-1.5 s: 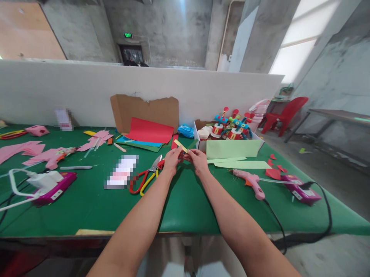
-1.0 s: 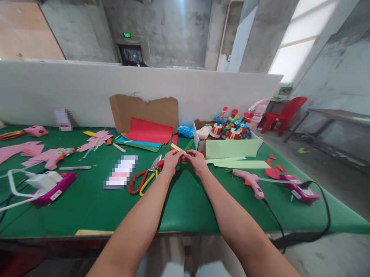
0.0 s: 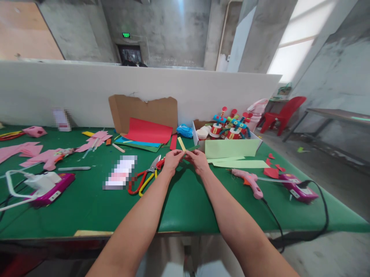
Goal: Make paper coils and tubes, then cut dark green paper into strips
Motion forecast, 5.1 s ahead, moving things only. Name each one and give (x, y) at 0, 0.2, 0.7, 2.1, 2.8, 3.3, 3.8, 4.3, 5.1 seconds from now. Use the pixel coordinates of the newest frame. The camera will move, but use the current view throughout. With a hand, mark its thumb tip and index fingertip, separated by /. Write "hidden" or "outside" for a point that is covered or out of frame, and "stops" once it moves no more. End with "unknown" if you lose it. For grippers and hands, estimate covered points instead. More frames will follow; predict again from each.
left hand: (188, 151)/(184, 153) (187, 150)/(184, 152) (186, 150)/(183, 153) (187, 150)/(184, 152) (186, 153)/(184, 152) (187, 150)/(184, 151) (187, 150)/(183, 152) (186, 150)/(181, 152) (180, 144)/(178, 151)

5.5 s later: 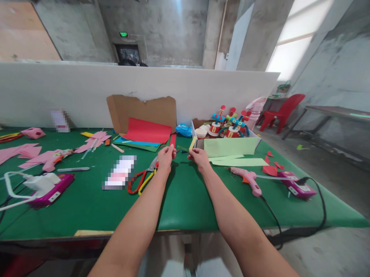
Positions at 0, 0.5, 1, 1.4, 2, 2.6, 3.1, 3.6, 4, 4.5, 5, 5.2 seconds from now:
left hand: (175, 142)/(175, 149) (180, 147)/(178, 149) (176, 142)/(175, 148) (183, 149)/(182, 148) (178, 144)/(176, 147) (185, 149)/(181, 154) (186, 150)/(180, 152) stops

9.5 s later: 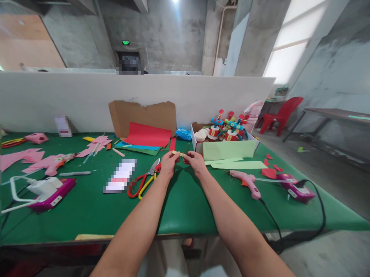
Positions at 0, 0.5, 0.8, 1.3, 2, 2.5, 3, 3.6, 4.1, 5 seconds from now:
right hand: (181, 154)/(186, 155) (181, 154)/(186, 155) (181, 153)/(186, 155) (182, 153)/(187, 155) (182, 153)/(185, 153) (186, 149)/(190, 153) (193, 146)/(195, 149) (189, 149)/(191, 151) (189, 148)/(191, 151) (183, 154)/(186, 155)

